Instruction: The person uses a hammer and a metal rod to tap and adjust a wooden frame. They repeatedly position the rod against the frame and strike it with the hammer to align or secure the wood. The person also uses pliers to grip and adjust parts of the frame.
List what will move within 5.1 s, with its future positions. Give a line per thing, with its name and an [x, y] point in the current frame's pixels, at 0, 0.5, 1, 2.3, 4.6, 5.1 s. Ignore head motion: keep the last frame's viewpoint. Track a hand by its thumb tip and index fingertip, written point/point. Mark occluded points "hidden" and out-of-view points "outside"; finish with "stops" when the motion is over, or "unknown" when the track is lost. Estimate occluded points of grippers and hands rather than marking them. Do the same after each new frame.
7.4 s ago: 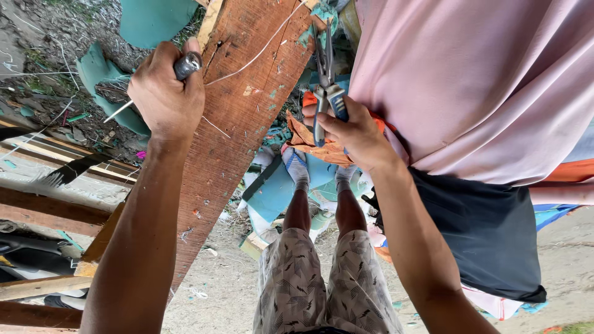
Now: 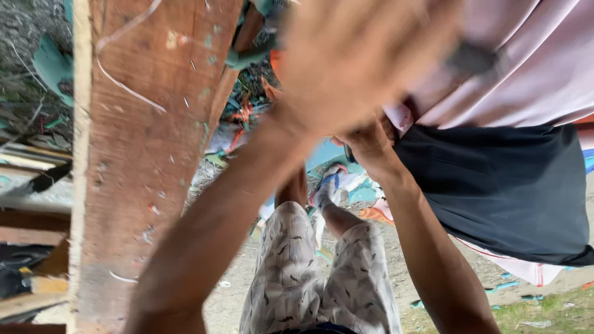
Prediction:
metal rod tool with dark handle: [459, 54] [341, 133] [299, 87] [317, 47] [339, 15] [342, 26]
needle-nose pliers with blue-grey handles: hidden [352, 111] [328, 59] [342, 78] [354, 42] [370, 53]
left hand: [441, 42]/[456, 0] [330, 128]/[340, 121] [298, 72]/[300, 74] [333, 64]/[335, 64] [329, 5]/outside outside/[338, 2]
right hand: [336, 132]/[340, 121] [353, 133]/[355, 103] [328, 77]/[331, 47] [329, 96]/[335, 79] [336, 45]/[354, 32] [355, 59]/[367, 41]

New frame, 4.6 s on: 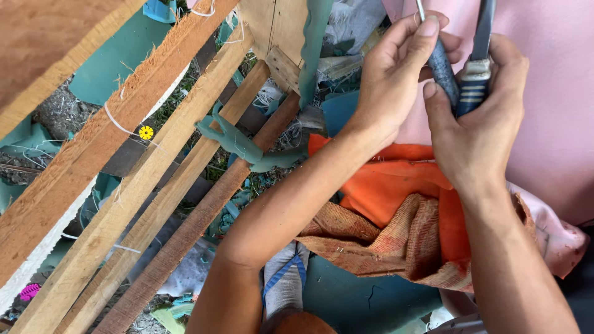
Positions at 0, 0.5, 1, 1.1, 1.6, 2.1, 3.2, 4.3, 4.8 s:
metal rod tool with dark handle: [435, 51] [445, 59] outside [441, 27] [356, 90] [383, 77] [453, 59] [323, 53] [366, 96]
needle-nose pliers with blue-grey handles: [477, 67] [499, 93] [503, 2] [487, 12] [441, 99] [414, 140] [493, 63] [435, 98] [407, 146]
left hand: [428, 26]/[444, 23] [428, 6]/[444, 19] outside outside [353, 43]/[368, 77] [376, 30]/[389, 61] [440, 3]/[440, 19] [321, 5]/[334, 31] [355, 59]/[376, 77]
right hand: [434, 86]/[481, 46] [468, 107]/[486, 82] outside [469, 2]/outside [428, 131]/[426, 88] [391, 159]/[394, 140] [468, 64]/[490, 46] [419, 116]/[423, 84] [391, 159]/[395, 130]

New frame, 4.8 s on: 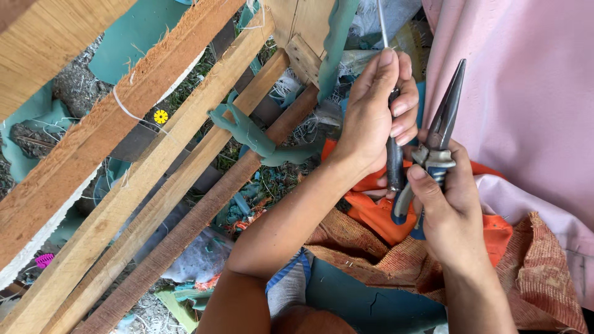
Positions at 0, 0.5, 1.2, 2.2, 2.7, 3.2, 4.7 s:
metal rod tool with dark handle: [393, 97] [382, 97] [462, 57] [434, 53] [362, 96] [368, 100] [433, 33]
needle-nose pliers with blue-grey handles: [432, 156] [405, 159] [504, 86] [491, 61] [443, 125] [396, 162] [487, 28]
left hand: [385, 56]/[406, 77] [381, 46]/[397, 75] [441, 8]/[460, 29] outside/[423, 23] [365, 44]/[384, 59] [367, 57]/[388, 72] outside
right hand: [413, 169]/[421, 137] [376, 172]/[388, 146] [463, 88]/[495, 78] [451, 78]/[483, 49] [430, 155]/[420, 119] [370, 173]/[379, 151] [447, 52]/[468, 45]

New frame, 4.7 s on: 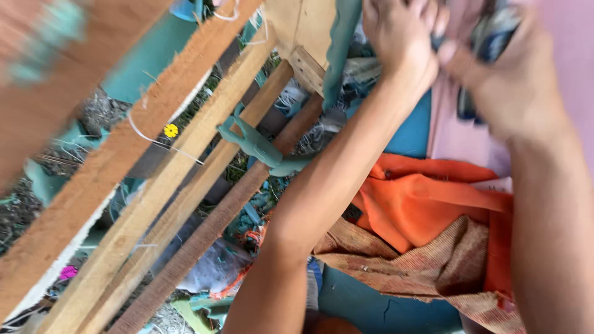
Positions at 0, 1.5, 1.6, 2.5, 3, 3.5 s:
metal rod tool with dark handle: [436, 39] hidden hidden [356, 124] [365, 125] [358, 124]
needle-nose pliers with blue-grey handles: [492, 32] [562, 73] [568, 58] [408, 49] [388, 34] [418, 5]
right hand: [452, 57]/[473, 50] [536, 45]/[539, 58] [516, 72]/[539, 61] [393, 73]/[395, 62] [388, 50]/[405, 39] [426, 40]/[434, 23]

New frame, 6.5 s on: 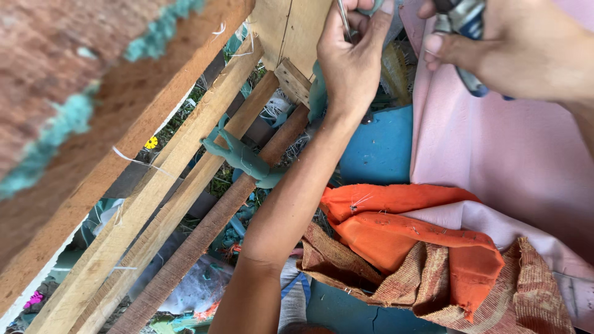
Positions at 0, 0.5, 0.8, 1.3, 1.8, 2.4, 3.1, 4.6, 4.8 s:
metal rod tool with dark handle: [352, 39] [352, 47] [353, 45] [363, 39] [361, 44] [382, 37] [374, 52] [358, 85] [311, 72]
needle-nose pliers with blue-grey handles: [459, 17] [435, 50] [436, 42] [439, 27] [455, 15] [459, 45] [497, 16] hidden [411, 24]
left hand: [382, 8]/[374, 16] [384, 18]/[378, 9] [387, 21]/[380, 8] [391, 8]/outside [380, 11]/outside [385, 31]/outside [382, 37]/[384, 5] [353, 69]/[372, 40] [324, 60]/[324, 31]
right hand: [431, 34]/[434, 25] outside/[410, 19] unknown

